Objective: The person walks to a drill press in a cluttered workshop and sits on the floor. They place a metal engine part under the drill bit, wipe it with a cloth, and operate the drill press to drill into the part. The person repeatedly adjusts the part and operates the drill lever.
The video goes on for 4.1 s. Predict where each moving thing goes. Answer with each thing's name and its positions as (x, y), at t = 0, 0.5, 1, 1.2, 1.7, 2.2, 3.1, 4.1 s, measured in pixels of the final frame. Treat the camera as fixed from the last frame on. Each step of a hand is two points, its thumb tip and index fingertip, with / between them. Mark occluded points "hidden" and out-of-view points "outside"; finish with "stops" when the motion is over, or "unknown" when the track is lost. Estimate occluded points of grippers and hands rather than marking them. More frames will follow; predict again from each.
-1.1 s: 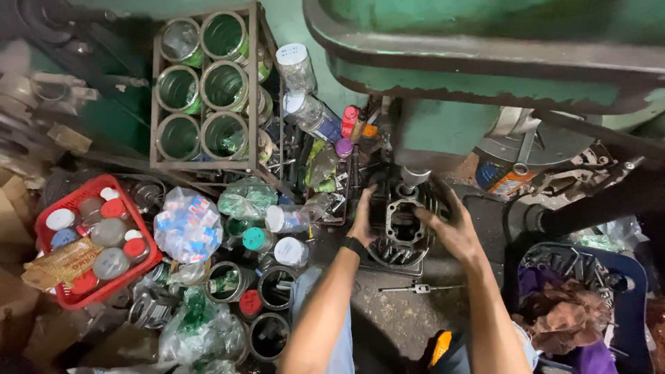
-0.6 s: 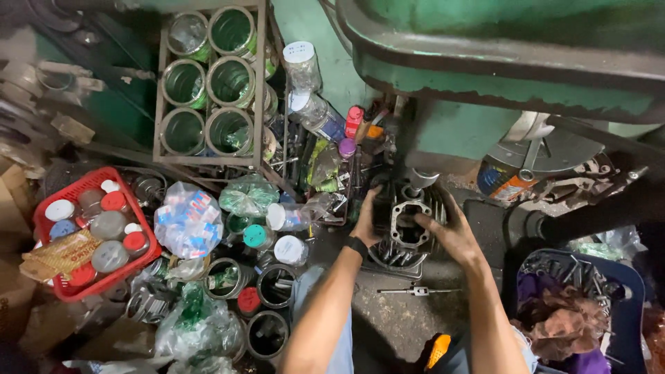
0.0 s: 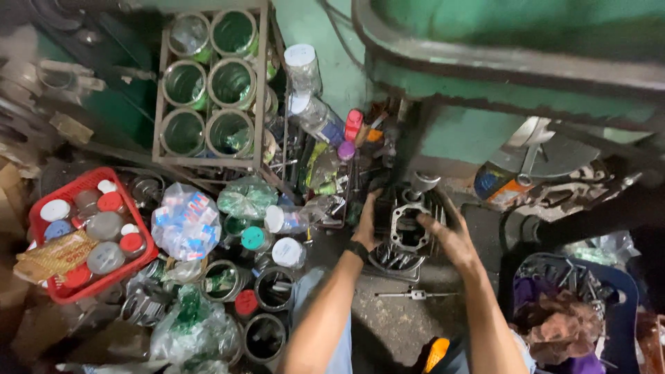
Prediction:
finned metal engine cylinder head: (408, 226) (407, 229) (402, 235) (396, 227) (395, 226) (387, 219) (410, 229) (414, 235)
left hand: (376, 190)/(399, 192) (377, 194)/(400, 195) (390, 214)/(388, 204) (508, 240)/(511, 218) (513, 166)/(509, 146) (442, 223)/(480, 221) (378, 192)/(400, 193) (382, 196)/(401, 198)
right hand: (421, 217)/(433, 188) (420, 219)/(430, 192) (416, 225)/(427, 197) (435, 228)/(428, 203) (410, 232)/(416, 212) (422, 222)/(422, 207) (425, 220)/(434, 196) (426, 225)/(433, 197)

